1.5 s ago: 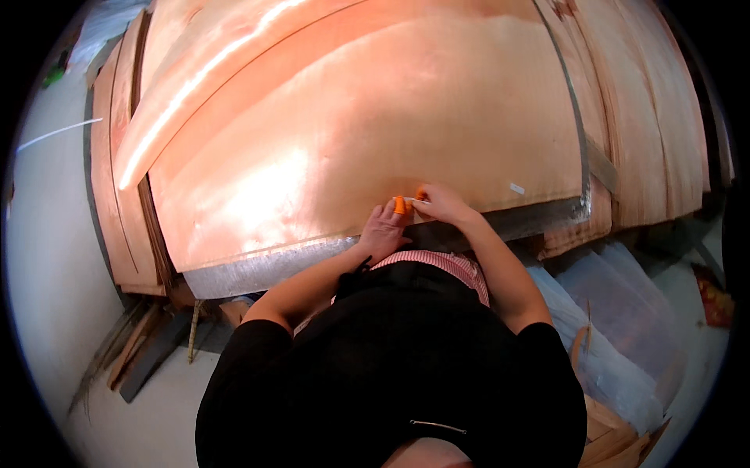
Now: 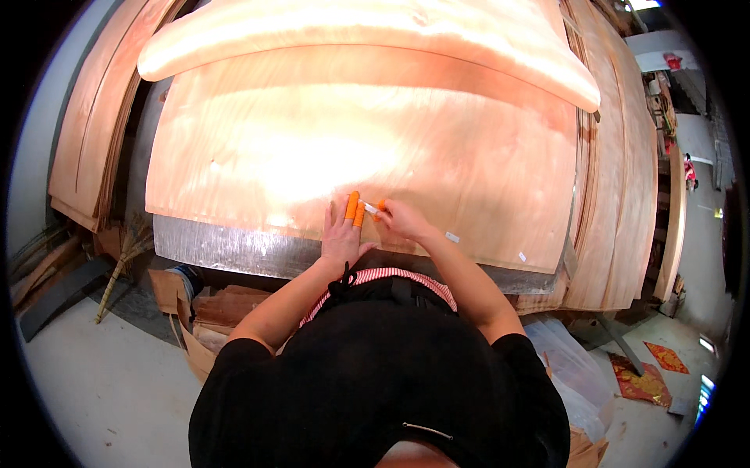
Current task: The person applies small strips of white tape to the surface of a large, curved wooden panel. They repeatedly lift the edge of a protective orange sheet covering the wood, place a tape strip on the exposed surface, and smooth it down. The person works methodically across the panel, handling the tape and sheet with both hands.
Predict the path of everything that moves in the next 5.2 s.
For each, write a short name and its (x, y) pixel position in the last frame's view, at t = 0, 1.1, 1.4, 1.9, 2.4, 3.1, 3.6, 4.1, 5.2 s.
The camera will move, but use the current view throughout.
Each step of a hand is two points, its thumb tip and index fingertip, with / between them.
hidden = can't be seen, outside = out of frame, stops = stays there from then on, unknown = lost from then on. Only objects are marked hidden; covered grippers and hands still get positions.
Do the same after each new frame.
short white tape strip: (371, 209) (427, 144) (458, 193) (415, 187) (281, 187) (197, 187) (235, 167) (300, 198) (299, 217)
thin wood veneer sheet: (375, 29) (375, 29) (375, 29) (375, 29) (375, 29) (375, 29) (375, 29) (326, 14) (407, 74)
left hand: (373, 243)/(361, 203) (394, 187)/(378, 151) (388, 192)/(379, 155) (278, 198)/(253, 175) (215, 209)/(195, 188) (205, 214)/(188, 192) (186, 159)/(178, 138) (210, 63)/(206, 40) (217, 122)/(208, 120)
right hand: (378, 211)/(380, 214) (430, 142)/(434, 145) (463, 201)/(454, 200) (421, 195)/(410, 195) (286, 193)/(282, 198) (205, 190)/(209, 192) (239, 176)/(244, 182) (298, 212)/(297, 213) (303, 226)/(299, 229)

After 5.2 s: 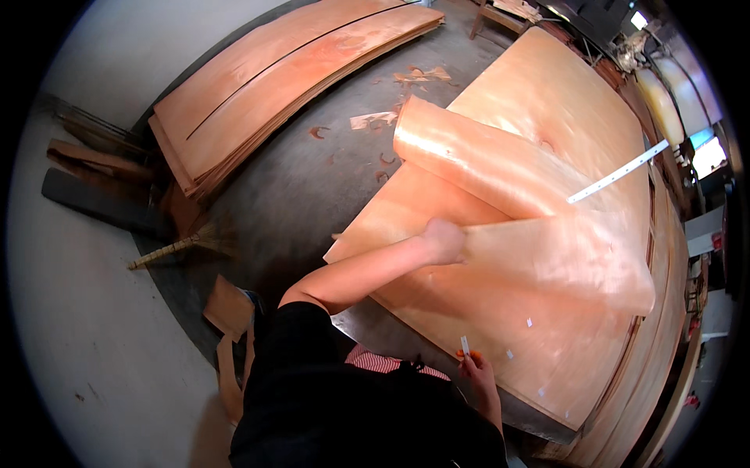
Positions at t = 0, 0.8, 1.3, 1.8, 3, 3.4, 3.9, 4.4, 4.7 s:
short white tape strip: (465, 346) (461, 347) (447, 326) (421, 304) (481, 345) (482, 344) (484, 341) (483, 340) (505, 360)
thin wood veneer sheet: (545, 257) (482, 281) stops
left hand: (471, 254)/(452, 240) (430, 368)/(433, 349) (411, 338)/(409, 303) (416, 338)/(414, 306) (456, 369)/(472, 347) (454, 365)/(467, 345) (455, 366)/(473, 344) (459, 362)/(469, 343) (459, 363)/(464, 346)
right hand: (467, 355)/(459, 354) (469, 355)/(459, 356) (452, 333)/(446, 335) (423, 310)/(420, 312) (482, 347)/(479, 350) (480, 345)/(479, 346) (477, 339)/(475, 341) (476, 340)/(476, 341) (491, 332)/(491, 333)

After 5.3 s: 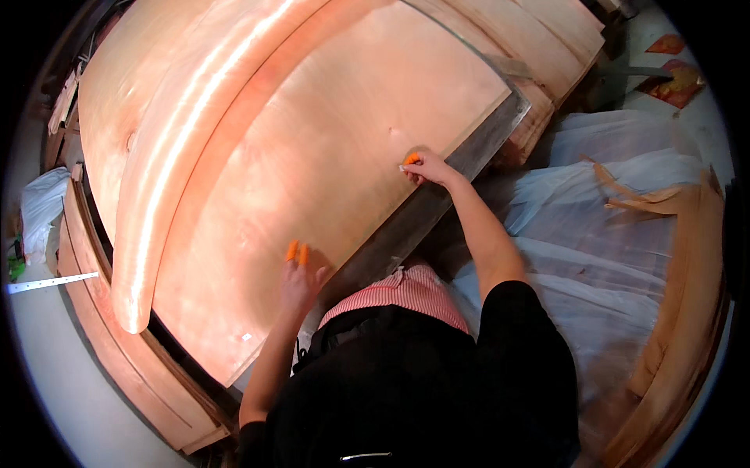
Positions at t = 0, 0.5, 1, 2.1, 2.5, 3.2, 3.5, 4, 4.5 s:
short white tape strip: (402, 168) (373, 194) (379, 188) stops
torn white tape strip: hidden hidden hidden hidden hidden hidden hidden (383, 265) (473, 130)
long white tape from dispenser roll: (52, 282) (52, 282) (52, 282) (82, 287) (126, 263) (77, 339) (73, 382) (70, 288) (66, 237)
left hand: (324, 272)/(307, 249) (387, 241)/(374, 205) (386, 237)/(374, 211) (42, 249)/(49, 227) (193, 248)/(203, 239) (163, 323)/(170, 275) (146, 331)/(156, 299) (154, 269)/(164, 241) (322, 207)/(305, 193)
right hand: (402, 167)/(406, 171) (376, 194)/(384, 191) (394, 175)/(396, 172) (356, 278)/(346, 268) (262, 256)/(249, 238) (203, 323)/(214, 332) (198, 333)/(208, 335) (422, 223)/(395, 196) (466, 108)/(458, 121)

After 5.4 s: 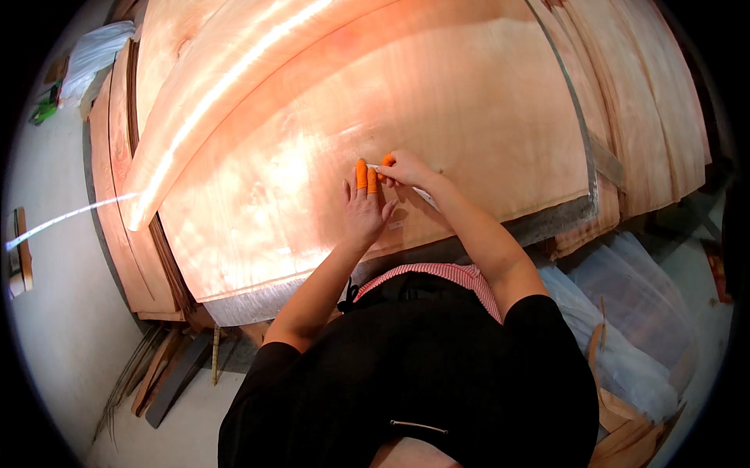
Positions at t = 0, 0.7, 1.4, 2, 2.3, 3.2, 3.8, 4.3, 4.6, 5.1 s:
torn white tape strip: (404, 183) (480, 148) (578, 200) (569, 183) (595, 186) (563, 132) (660, 220) (636, 262) (623, 252) (598, 278)
thin wood veneer sheet: (229, 64) (229, 64) (229, 64) (229, 64) (229, 64) (229, 64) (229, 64) (229, 64) (229, 64) (249, 53)
left hand: (393, 202)/(369, 170) (392, 204)/(376, 171) (522, 213)/(535, 186) (549, 215)/(556, 184) (549, 214)/(554, 188) (549, 166)/(553, 133) (546, 166)/(547, 131) (352, 161)/(344, 130) (253, 140)/(227, 117) (212, 125)/(183, 123)
right hand: (378, 170)/(383, 175) (486, 139)/(481, 144) (574, 188)/(573, 191) (574, 183)/(574, 182) (597, 168)/(597, 169) (567, 133)/(567, 134) (669, 219)/(668, 219) (646, 270)/(641, 267) (637, 244)/(634, 249) (633, 259)/(621, 281)

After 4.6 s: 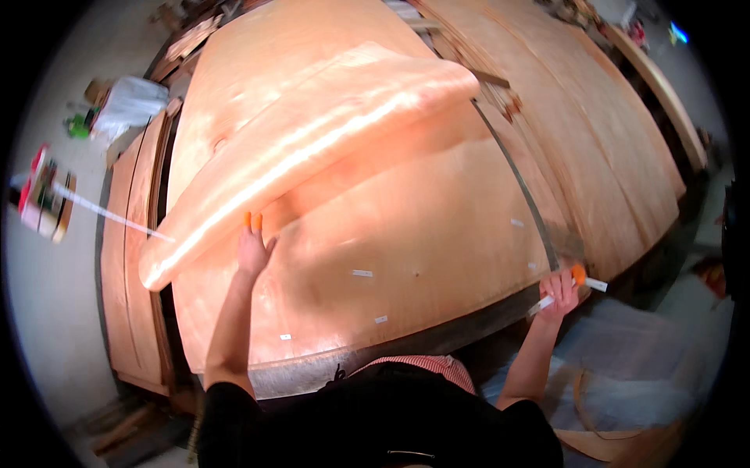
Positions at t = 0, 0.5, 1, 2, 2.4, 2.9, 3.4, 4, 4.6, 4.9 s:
torn white tape strip: (568, 290) (546, 312) (513, 308) (504, 344) (523, 356) (463, 353) (499, 294) (484, 289) (512, 267) (487, 248)
thin wood veneer sheet: (311, 140) (281, 164) (279, 174) (318, 178) (337, 188) (372, 247) stops
left hand: (274, 238)/(256, 215) (239, 220)/(215, 210) (237, 236)/(224, 235) (208, 218)/(194, 205) (234, 285)/(241, 274) (310, 325)/(316, 316) (427, 314)/(426, 294) (476, 322)/(484, 292) (477, 323)/(481, 296) (478, 314)/(480, 292)
right hand: (580, 280)/(577, 283) (569, 285)/(563, 304) (539, 267)/(530, 287) (531, 325)/(519, 334) (537, 353)/(521, 355) (462, 347)/(454, 351) (505, 300)/(502, 298) (489, 291)/(490, 291) (516, 260)/(516, 259) (498, 247)/(496, 249)

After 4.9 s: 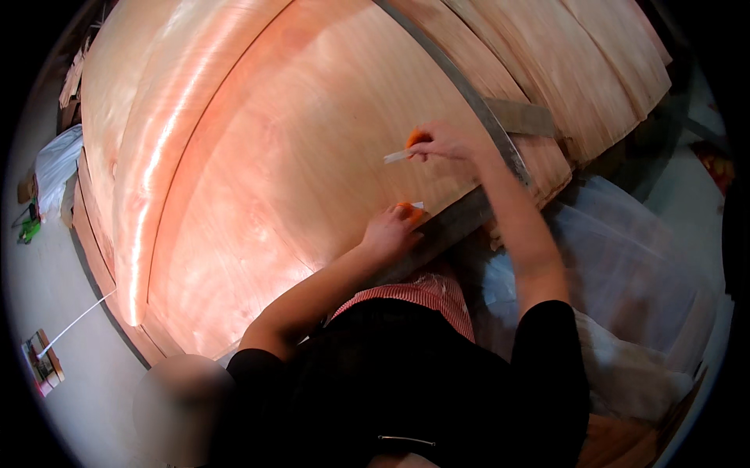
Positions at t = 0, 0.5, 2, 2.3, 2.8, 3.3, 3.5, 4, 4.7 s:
torn white tape strip: (400, 156) (394, 160) (337, 271) (336, 271) (344, 265) (337, 217) (315, 236) (333, 190) (275, 295)
left hand: (414, 239)/(411, 210) (401, 199)/(384, 169) (341, 305)/(335, 283) (341, 303)/(332, 280) (347, 300)/(335, 272) (347, 297)/(338, 274) (336, 286)/(322, 263) unknown
right hand: (415, 151)/(416, 153) (400, 161)/(403, 158) (341, 271)/(345, 265) (339, 272)/(344, 264) (352, 262)/(353, 256) (344, 215)/(348, 213) (325, 230)/(330, 230) (332, 189)/(340, 189) (277, 294)/(282, 293)

